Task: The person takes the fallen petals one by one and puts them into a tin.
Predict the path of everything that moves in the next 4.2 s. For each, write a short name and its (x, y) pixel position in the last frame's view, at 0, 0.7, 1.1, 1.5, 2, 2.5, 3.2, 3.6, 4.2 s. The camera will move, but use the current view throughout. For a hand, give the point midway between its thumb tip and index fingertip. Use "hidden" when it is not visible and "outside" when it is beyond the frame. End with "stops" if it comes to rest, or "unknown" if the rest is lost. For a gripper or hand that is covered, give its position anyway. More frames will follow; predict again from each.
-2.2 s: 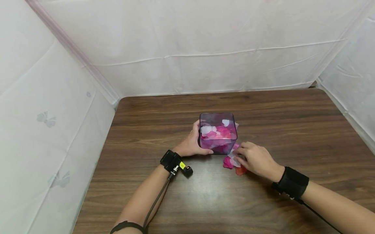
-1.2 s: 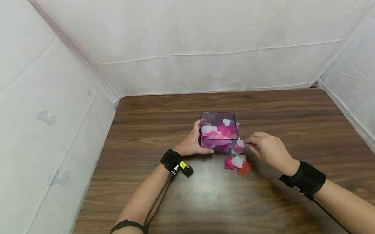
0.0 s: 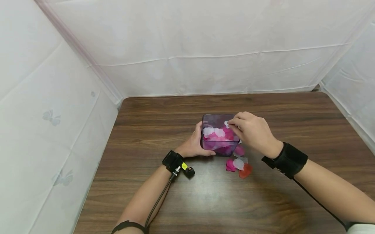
white petal: (238, 164) (238, 164) (238, 164) (238, 161) (241, 157) (245, 152) (233, 123) (224, 129) (226, 129)
red petal: (246, 172) (246, 172) (246, 172) (245, 170) (245, 169) (252, 157) (255, 151) stops
translucent white petal: (244, 161) (244, 161) (244, 161) (242, 161) (240, 161) (245, 159) (245, 150) stops

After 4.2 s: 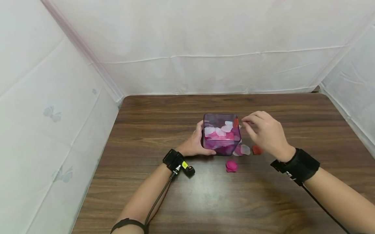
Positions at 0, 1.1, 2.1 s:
red petal: (257, 150) (257, 148) (246, 123)
right hand: (240, 125) (255, 150) (246, 127)

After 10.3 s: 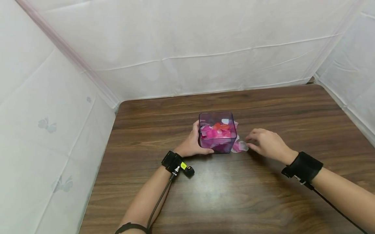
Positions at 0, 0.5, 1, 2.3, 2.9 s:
translucent white petal: (243, 146) (244, 147) (248, 134) (207, 129) (208, 134)
right hand: (243, 144) (243, 147) (248, 137) (207, 132) (222, 120)

